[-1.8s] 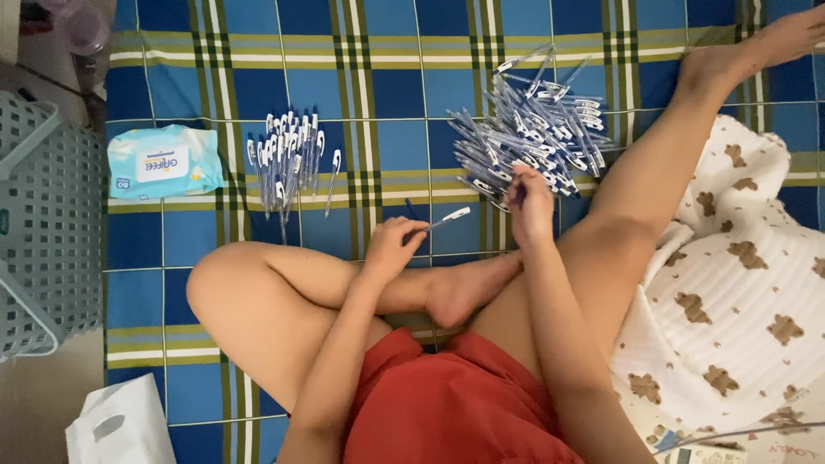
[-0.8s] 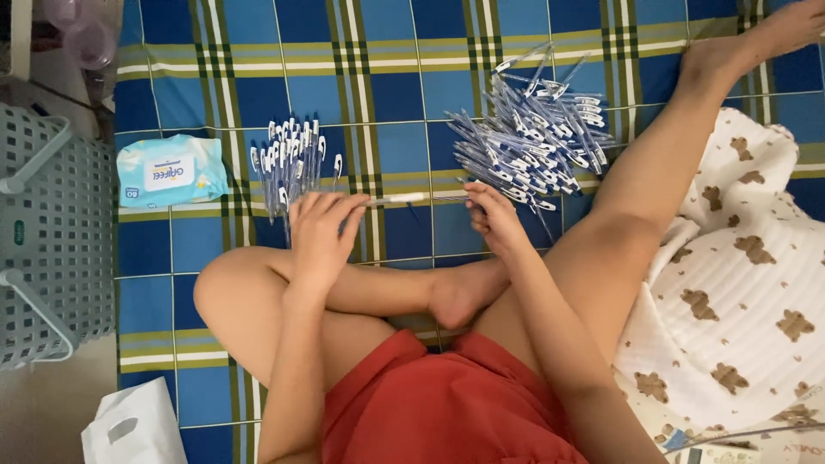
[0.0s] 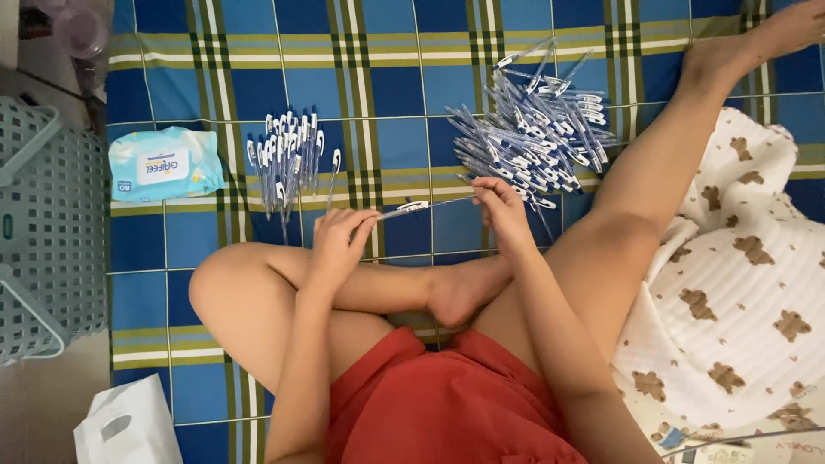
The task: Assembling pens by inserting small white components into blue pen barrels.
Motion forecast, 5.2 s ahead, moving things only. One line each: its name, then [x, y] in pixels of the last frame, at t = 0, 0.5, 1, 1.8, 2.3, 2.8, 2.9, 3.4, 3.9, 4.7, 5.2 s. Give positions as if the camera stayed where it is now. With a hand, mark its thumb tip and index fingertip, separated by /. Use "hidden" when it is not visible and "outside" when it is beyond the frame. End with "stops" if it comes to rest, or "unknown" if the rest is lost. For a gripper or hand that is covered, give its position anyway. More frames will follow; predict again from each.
blue pen with white clip: [394, 213] [401, 217] [431, 225] [429, 222] [430, 223] [547, 166] [547, 156] hidden hidden hidden hidden
blue pen with white clip: [334, 177] [334, 177] [334, 177] [334, 177] [334, 177] [332, 177] [332, 179] [421, 231] [428, 230] [413, 201] [400, 197]
left hand: [373, 219]/[379, 219] [379, 222]/[386, 222] [409, 236]/[417, 232] [409, 233]/[423, 231] [411, 236]/[421, 229] [346, 188]/[332, 175] [345, 189]/[328, 175] [425, 242]/[425, 230] [424, 240]/[432, 234] [406, 196]/[412, 200] [390, 199]/[398, 199]
right hand: [477, 188]/[474, 181] [477, 190]/[474, 180] [486, 193]/[471, 183] [486, 186]/[479, 180] [453, 200]/[450, 195] [532, 159]/[532, 160] [539, 156]/[546, 150] [436, 203]/[440, 208] [456, 196]/[444, 197] [455, 186]/[441, 206] [463, 182]/[458, 200]

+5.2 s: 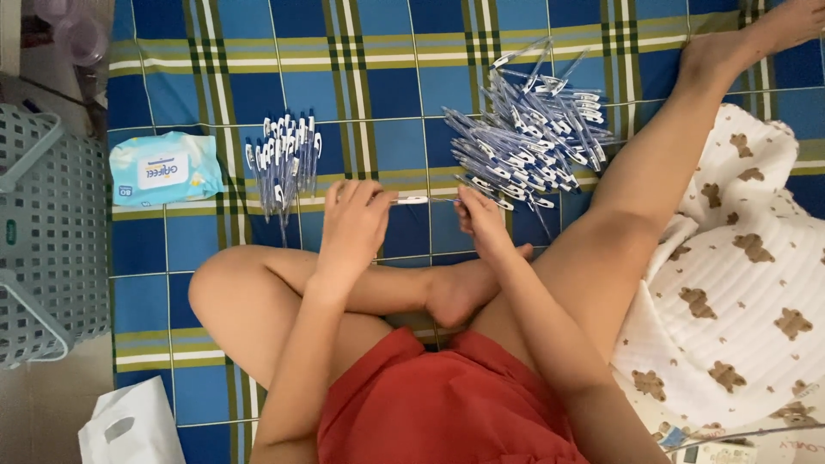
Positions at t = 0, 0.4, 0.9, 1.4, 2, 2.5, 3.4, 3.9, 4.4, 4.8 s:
blue pen with white clip: [394, 200] [384, 208] [386, 217] [388, 219] [407, 234] [410, 232] [421, 232] [560, 168] hidden hidden
blue pen with white clip: hidden hidden [314, 160] [314, 160] [314, 160] [314, 160] [314, 160] [316, 164] [419, 219] [425, 236]
left hand: [387, 201]/[394, 201] [379, 215]/[388, 209] [385, 223]/[391, 218] [384, 221]/[390, 217] [409, 236]/[415, 232] [412, 234]/[417, 228] [419, 234]/[419, 228] [322, 178]/[317, 168] [418, 235]/[419, 223] [426, 248]/[432, 237]
right hand: [460, 183]/[455, 201] [463, 181]/[459, 201] [467, 189]/[467, 205] [459, 194]/[465, 214] [453, 204]/[440, 200] [453, 197]/[445, 191] [439, 212]/[446, 227] [552, 156]/[559, 157] [439, 199]/[438, 204] [451, 204]/[444, 209]

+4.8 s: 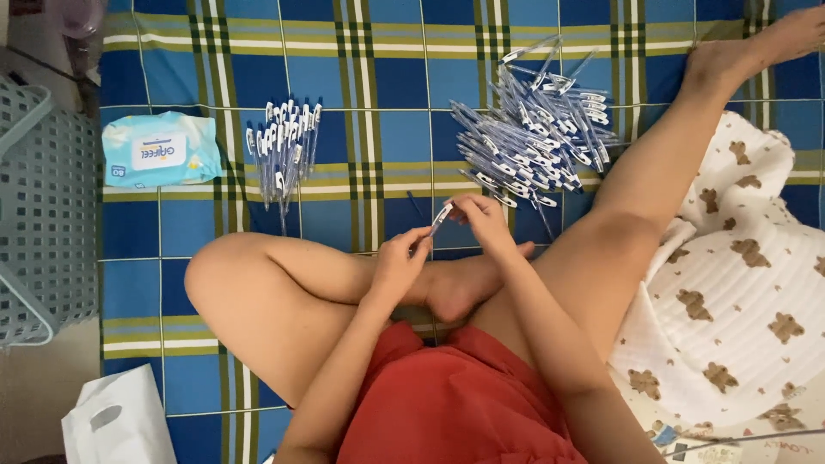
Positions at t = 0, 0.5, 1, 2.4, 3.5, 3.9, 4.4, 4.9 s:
blue pen with white clip: [432, 228] [429, 230] [419, 196] [407, 208] [424, 219] [428, 218] [425, 221] [548, 164]
left hand: [429, 241]/[435, 230] [420, 241]/[427, 233] [411, 188]/[418, 194] [393, 214]/[401, 212] [412, 223]/[421, 219] [415, 224]/[423, 220] [416, 225]/[423, 221] [304, 168]/[291, 154]
right hand: [456, 197]/[448, 202] [499, 170]/[493, 173] [460, 185]/[445, 198] [495, 172]/[484, 186] [479, 181]/[472, 180] [483, 182]/[478, 181] [441, 201]/[449, 210] [556, 149]/[550, 164]

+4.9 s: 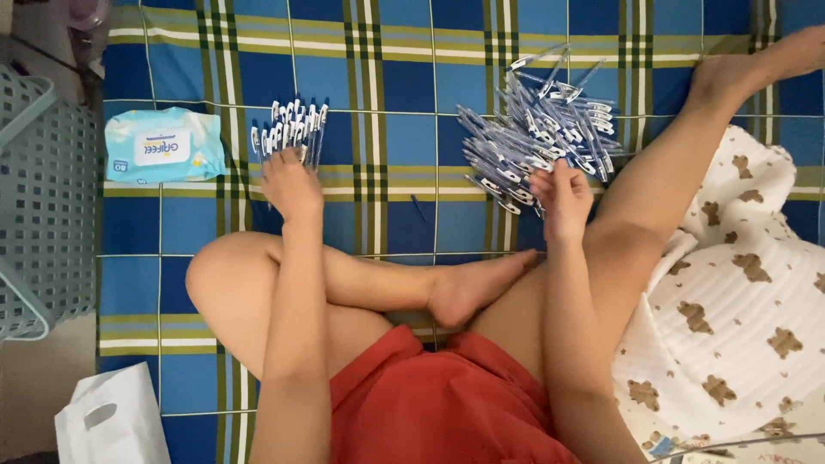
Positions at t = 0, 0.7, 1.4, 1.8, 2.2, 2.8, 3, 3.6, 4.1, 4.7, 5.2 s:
blue pen with white clip: [289, 157] [423, 219] [437, 227] [434, 224] [430, 224] [420, 200] [419, 200] [400, 201] [408, 213] [414, 223] [418, 226]
left hand: [308, 168]/[295, 154] [420, 237]/[420, 224] [425, 236]/[434, 229] [422, 233]/[431, 225] [422, 234]/[427, 224] [412, 193]/[419, 203] [413, 194]/[418, 204] [385, 203]/[395, 200] [396, 221]/[405, 214] [402, 226]/[411, 218] [409, 228]/[416, 222]
right hand: [561, 158]/[554, 172] [444, 201]/[445, 199] [460, 197]/[463, 178] [459, 193]/[459, 195] [496, 187]/[497, 178] [464, 195]/[450, 201] [462, 195]/[446, 203] [472, 197]/[466, 192] [483, 195]/[476, 188] [492, 197]/[482, 187] [439, 218]/[450, 193]

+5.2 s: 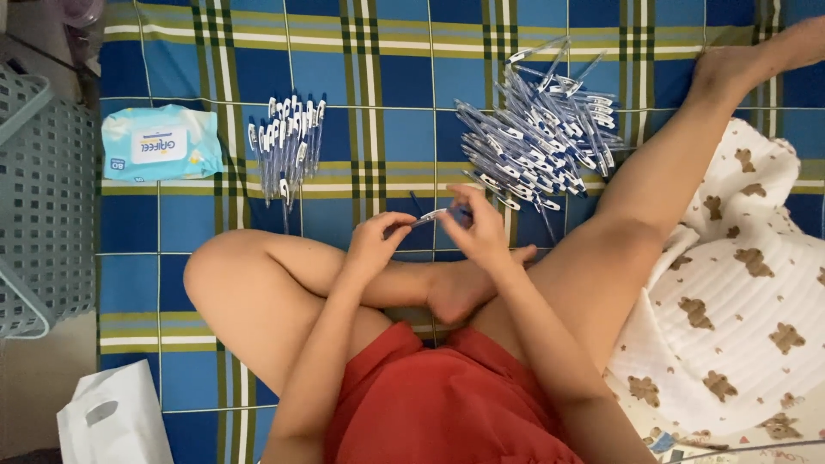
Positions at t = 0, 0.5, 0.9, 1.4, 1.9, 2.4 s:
blue pen with white clip: [418, 222] [420, 219] [421, 218] [423, 216] [423, 221] [555, 172]
left hand: [408, 225]/[415, 218] [410, 226]/[416, 218] [410, 225]/[416, 217] [408, 223]/[414, 216] [414, 229]/[420, 221] [300, 160]/[258, 152]
right hand: [439, 214]/[449, 188] [463, 194]/[460, 186] [459, 195]/[460, 183] [463, 195]/[459, 185] [446, 209]/[446, 203] [539, 158]/[548, 153]

